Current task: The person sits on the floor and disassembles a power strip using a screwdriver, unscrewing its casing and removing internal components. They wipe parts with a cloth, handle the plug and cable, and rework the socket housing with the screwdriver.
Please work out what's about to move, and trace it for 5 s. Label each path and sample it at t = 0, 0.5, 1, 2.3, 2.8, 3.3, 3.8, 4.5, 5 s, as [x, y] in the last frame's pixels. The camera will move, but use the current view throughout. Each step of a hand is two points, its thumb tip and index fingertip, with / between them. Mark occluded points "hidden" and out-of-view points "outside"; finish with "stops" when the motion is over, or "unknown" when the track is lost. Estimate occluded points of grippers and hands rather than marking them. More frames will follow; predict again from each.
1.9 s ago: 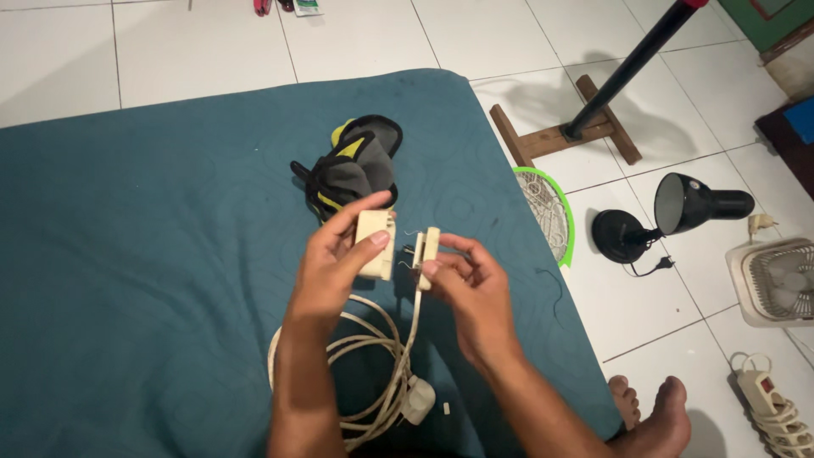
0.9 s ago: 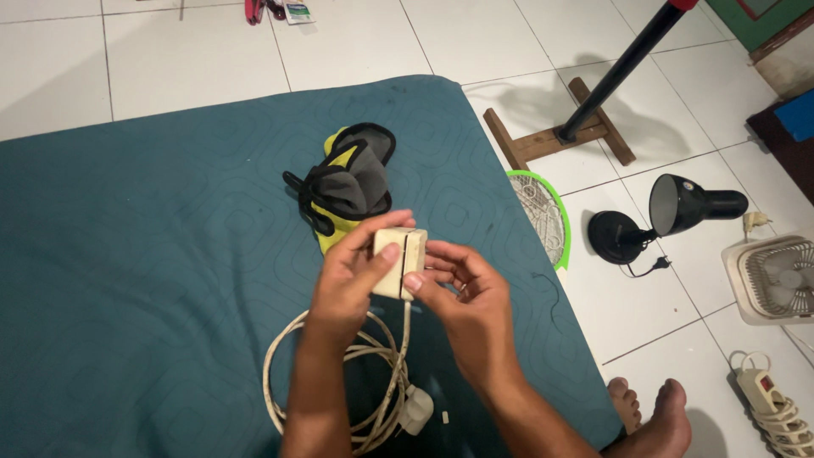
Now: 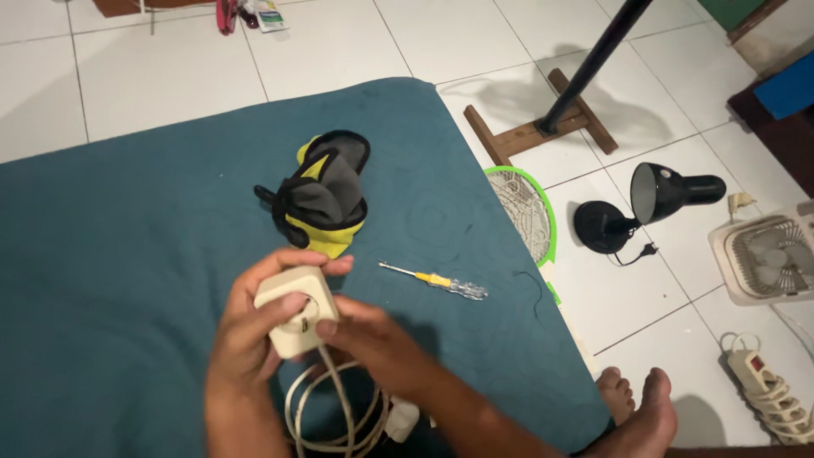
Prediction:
cream square socket housing: [298, 310] [329, 281] [369, 289] [363, 285] [335, 269] [319, 257] [261, 270] stops
cream socket base with coiled cable: [303, 318] [329, 286] [362, 295] [358, 291] [332, 274] [316, 263] [257, 277] [256, 274] [260, 271]
yellow and clear screwdriver: [435, 280] [446, 296] [441, 288] [415, 285] [378, 265] [334, 255] [294, 294] [272, 289] [264, 290]
left hand: [295, 291]/[319, 252] [339, 247]/[343, 244] [356, 247]/[385, 241] [355, 246]/[364, 247] [319, 229]/[329, 222] [279, 223]/[297, 209] [197, 233]/[252, 214] [201, 228]/[251, 212] [202, 227]/[253, 209]
right hand: [325, 329]/[304, 318] [457, 307]/[455, 287] [465, 307]/[454, 282] [448, 298]/[433, 276] [405, 283]/[399, 252] [380, 250]/[369, 244] [350, 282]/[355, 271] [334, 280]/[336, 258] [332, 286]/[326, 260]

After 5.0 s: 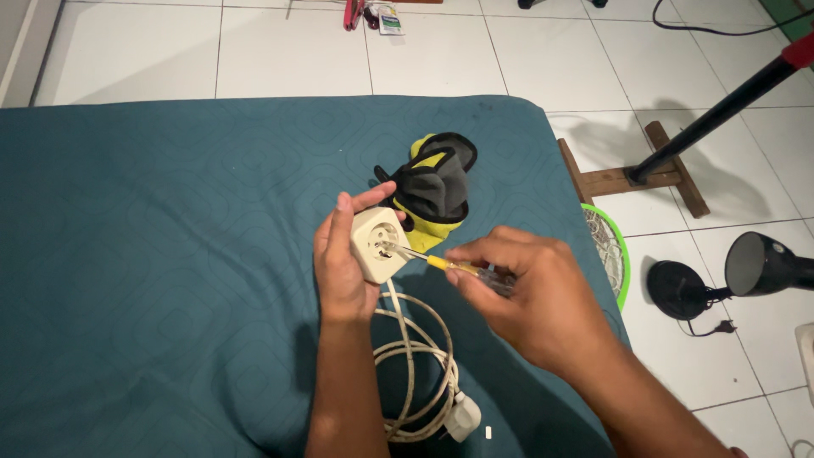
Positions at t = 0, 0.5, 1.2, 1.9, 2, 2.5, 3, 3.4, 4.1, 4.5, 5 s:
cream square socket housing: [380, 244] [377, 243] [352, 236] [342, 235] [344, 238] [329, 235] [328, 229] [327, 227] [341, 228] [349, 231] [392, 238]
cream socket base with coiled cable: [375, 249] [372, 247] [347, 241] [337, 240] [339, 243] [324, 240] [318, 236] [321, 235] [332, 234] [335, 237] [374, 243]
yellow and clear screwdriver: [441, 263] [438, 267] [405, 237] [397, 241] [398, 236] [387, 228] [380, 220] [376, 212] [393, 210] [412, 217] [458, 206]
left hand: [340, 198]/[382, 192] [336, 199]/[376, 193] [310, 199]/[343, 195] [308, 202]/[330, 192] [314, 209]/[333, 192] [301, 214]/[318, 199] [294, 209]/[310, 193] [291, 206]/[308, 190] [299, 205]/[324, 190] [299, 202]/[343, 193] [344, 187]/[393, 188]
right hand: [456, 278]/[450, 253] [448, 281]/[443, 258] [418, 243]/[425, 230] [403, 252]/[408, 218] [408, 248]/[406, 221] [394, 236]/[407, 230] [387, 210]/[402, 204] [392, 183]/[403, 182] [409, 207]/[435, 183] [431, 210]/[457, 200] [478, 186]/[490, 194]

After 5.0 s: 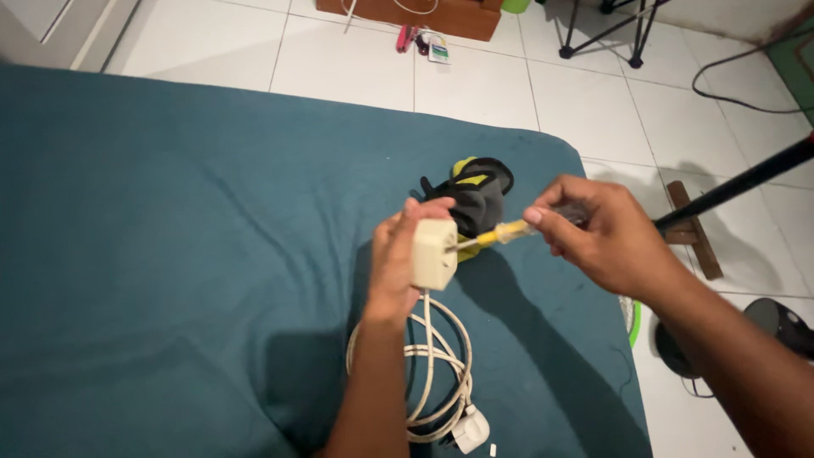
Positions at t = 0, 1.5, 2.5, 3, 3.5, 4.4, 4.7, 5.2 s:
cream square socket housing: [434, 253] [434, 255] [390, 272] stops
cream socket base with coiled cable: [421, 254] [434, 261] [421, 277] stops
yellow and clear screwdriver: [502, 233] [479, 269] [508, 404] [588, 287] [563, 316] [515, 330] [505, 348] [552, 338]
white plug casing: [469, 429] [469, 429] [471, 439] [556, 323] [506, 270] [477, 220] [451, 235] [469, 247]
white two-pin plug insert: hidden hidden hidden [552, 336] [508, 273] [452, 213] [450, 221] [445, 235]
left hand: [398, 200]/[440, 207] [439, 229]/[440, 216] [377, 220]/[341, 189] [543, 335]/[561, 296] [507, 290]/[513, 254] [441, 213]/[462, 189] [425, 214]/[461, 195] [456, 257]/[465, 217]
right hand: [525, 218]/[534, 226] [491, 281]/[497, 270] [472, 435]/[503, 446] [558, 298]/[548, 308] [579, 330]/[549, 329] [512, 352]/[505, 328] [506, 371]/[496, 341] [563, 364]/[568, 327]

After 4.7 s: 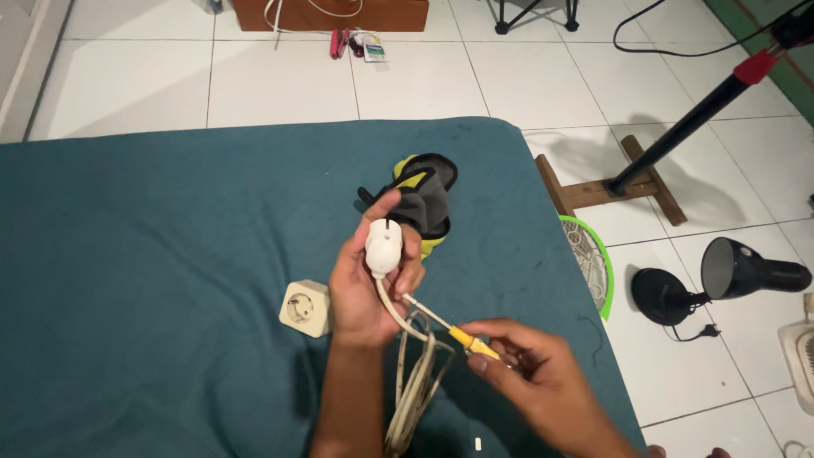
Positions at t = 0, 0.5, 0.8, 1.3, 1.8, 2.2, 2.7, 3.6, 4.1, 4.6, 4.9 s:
yellow and clear screwdriver: [468, 341] [507, 324] [519, 294] [513, 290] [519, 298] [513, 285] [503, 280] [483, 215] [459, 207] [469, 203] [471, 203]
white plug casing: [384, 246] [396, 257] [396, 238] [402, 268] [420, 277] [428, 285] [433, 283] [413, 267] [402, 264] [405, 264] [408, 265]
white two-pin plug insert: [387, 230] [380, 246] [380, 245] [392, 287] [413, 299] hidden hidden [410, 276] [399, 272] [403, 272] [405, 272]
left hand: [360, 229]/[392, 202] [393, 267]/[397, 224] [423, 250]/[405, 222] [389, 258]/[432, 241] [414, 268]/[439, 264] [416, 252]/[451, 269] [420, 250]/[450, 253] [379, 227]/[427, 223] [364, 224]/[416, 217] stops
right hand: [472, 363]/[459, 336] [520, 348]/[520, 310] [539, 316]/[536, 296] [531, 306]/[526, 288] [537, 319]/[537, 300] [527, 303]/[523, 281] [513, 296]/[511, 282] [495, 212]/[481, 150] [491, 197]/[457, 160] [492, 165]/[480, 144] [502, 171]/[500, 158]

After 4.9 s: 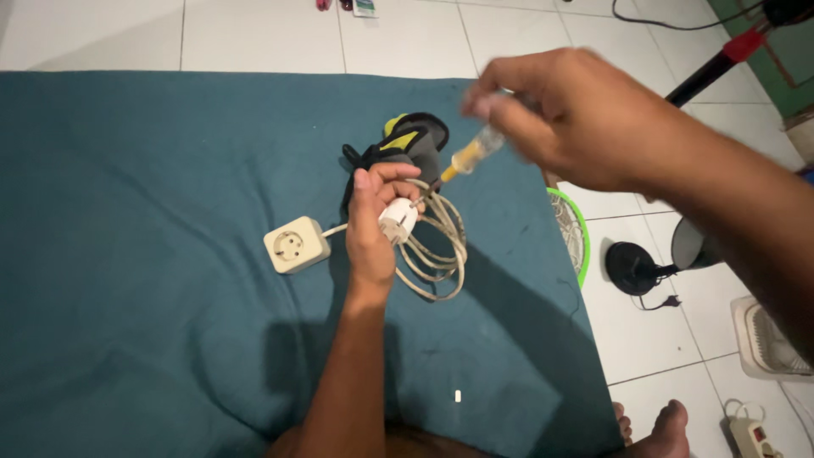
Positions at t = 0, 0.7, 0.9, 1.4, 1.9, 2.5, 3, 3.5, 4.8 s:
yellow and clear screwdriver: [463, 160] [470, 158] [477, 163] [483, 150] [535, 224] [501, 301] [508, 280] [514, 286] [468, 293]
white plug casing: [398, 219] [396, 220] [403, 223] [401, 222] [411, 219] [451, 246] [466, 231] [467, 242] [413, 220]
white two-pin plug insert: [392, 230] [388, 231] [394, 234] [391, 233] [403, 232] [442, 250] [460, 218] [461, 228] [411, 214]
left hand: [353, 176]/[410, 176] [354, 174]/[411, 175] [363, 177]/[418, 182] [361, 179]/[418, 185] [384, 181]/[431, 209] [432, 187]/[480, 198] [472, 248]/[473, 208] [466, 253]/[468, 214] [378, 191]/[424, 216]
right hand: [496, 127]/[494, 116] [465, 156]/[447, 59] [497, 114]/[499, 90] [496, 145]/[481, 88] [568, 191]/[566, 184] [474, 242]/[469, 235] [480, 225]/[474, 230] [484, 239]/[479, 217] [433, 254]/[419, 265]

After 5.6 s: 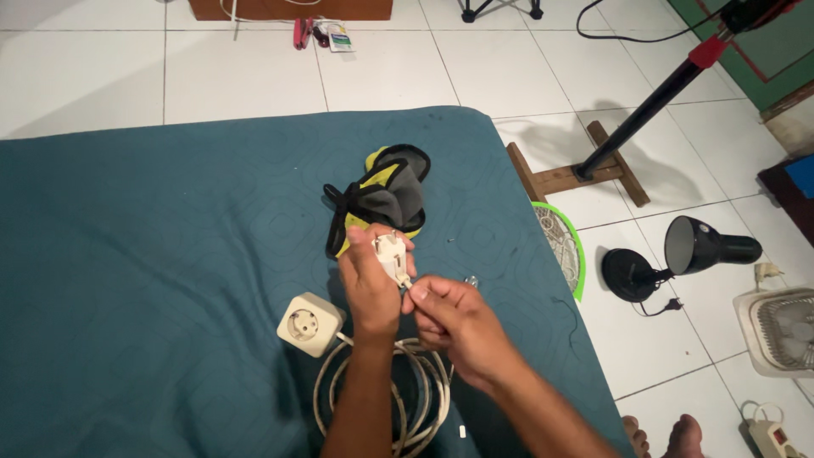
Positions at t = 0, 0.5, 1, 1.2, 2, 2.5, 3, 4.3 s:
yellow and clear screwdriver: [471, 285] [471, 285] [471, 285] [471, 285] [471, 285] [471, 285] [471, 285] [529, 290]
white plug casing: [392, 257] [415, 261] [425, 279] [415, 267] [407, 247] [407, 264] [413, 261] hidden
white two-pin plug insert: [389, 252] [423, 261] [432, 275] [434, 275] [498, 290] [489, 301] [458, 277] [411, 264]
left hand: [349, 228]/[405, 247] [397, 227]/[419, 256] [424, 234]/[434, 271] [398, 221]/[411, 264] [422, 241]/[426, 225] [435, 245]/[433, 245] [460, 294]/[468, 268] [421, 282]/[415, 248]
right hand: [421, 287]/[414, 310] [438, 283]/[441, 255] [425, 282]/[441, 281] [452, 275]/[465, 284] [510, 302]/[501, 305] [501, 318]/[492, 313] [460, 307]/[458, 296] [563, 310]/[589, 294]

